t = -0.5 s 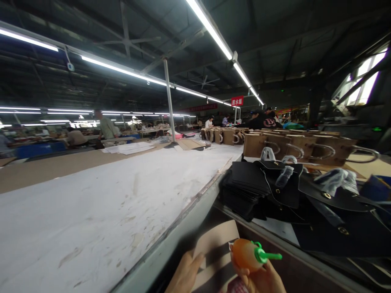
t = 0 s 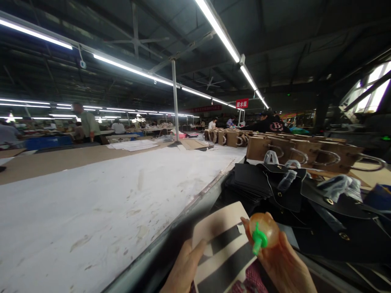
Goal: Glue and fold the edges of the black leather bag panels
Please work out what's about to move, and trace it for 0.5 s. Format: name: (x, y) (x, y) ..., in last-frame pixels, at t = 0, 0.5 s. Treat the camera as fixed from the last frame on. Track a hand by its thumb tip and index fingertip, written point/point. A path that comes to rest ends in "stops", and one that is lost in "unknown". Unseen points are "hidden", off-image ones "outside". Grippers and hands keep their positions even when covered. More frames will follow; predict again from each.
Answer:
amber glue bottle with green nozzle: (263, 232) (266, 194)
black bag panel with beige striped backing: (223, 248) (236, 241)
left hand: (205, 237)/(206, 241) (223, 224)/(224, 220)
right hand: (282, 230)/(264, 214) (280, 197)/(261, 182)

